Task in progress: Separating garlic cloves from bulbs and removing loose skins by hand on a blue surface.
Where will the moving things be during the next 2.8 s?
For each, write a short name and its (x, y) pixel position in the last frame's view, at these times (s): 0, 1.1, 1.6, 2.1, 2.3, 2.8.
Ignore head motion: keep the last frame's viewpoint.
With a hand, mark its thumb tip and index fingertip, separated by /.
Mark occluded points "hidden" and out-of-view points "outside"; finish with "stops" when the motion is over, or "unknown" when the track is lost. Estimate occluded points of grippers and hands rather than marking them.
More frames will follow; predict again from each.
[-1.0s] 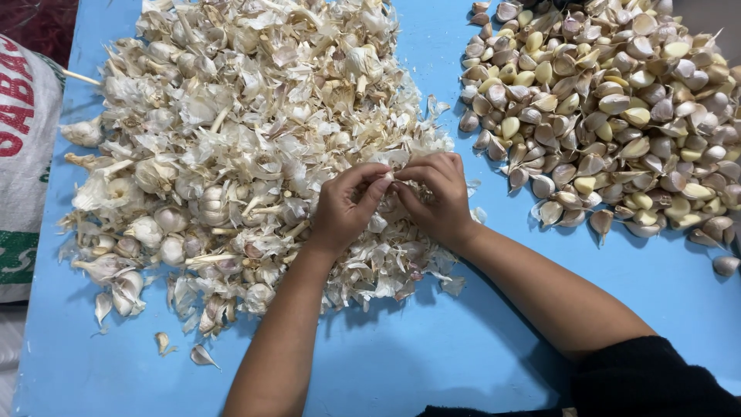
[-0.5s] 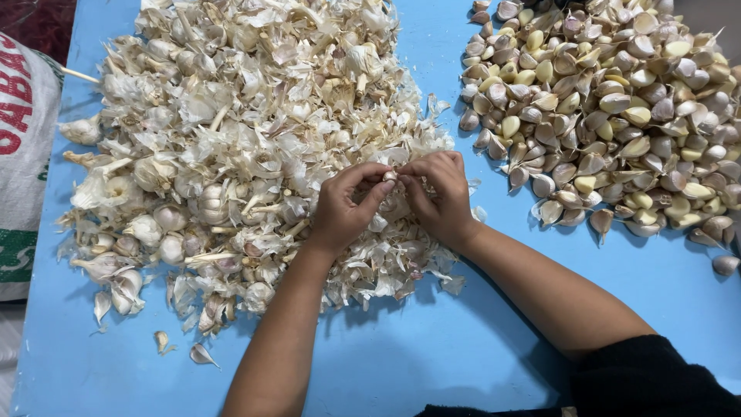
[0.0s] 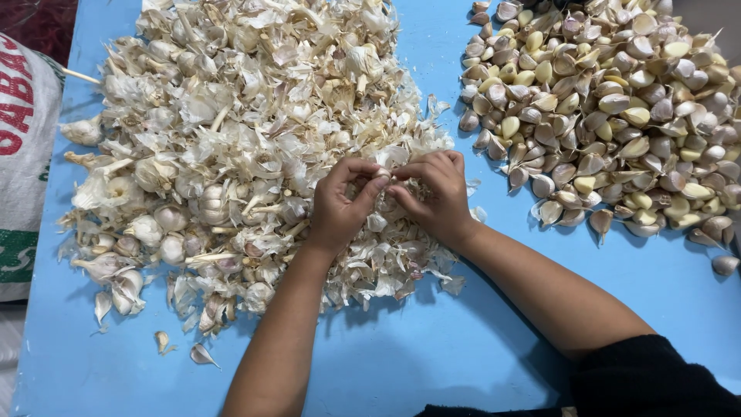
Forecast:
garlic clove: (383, 175) (559, 54) hidden hidden hidden hidden
right hand: (386, 184)/(393, 173) (575, 50)/(580, 57) (738, 33)/outside (394, 180)/(401, 129) (377, 188)/(384, 137) (443, 145)/(432, 136)

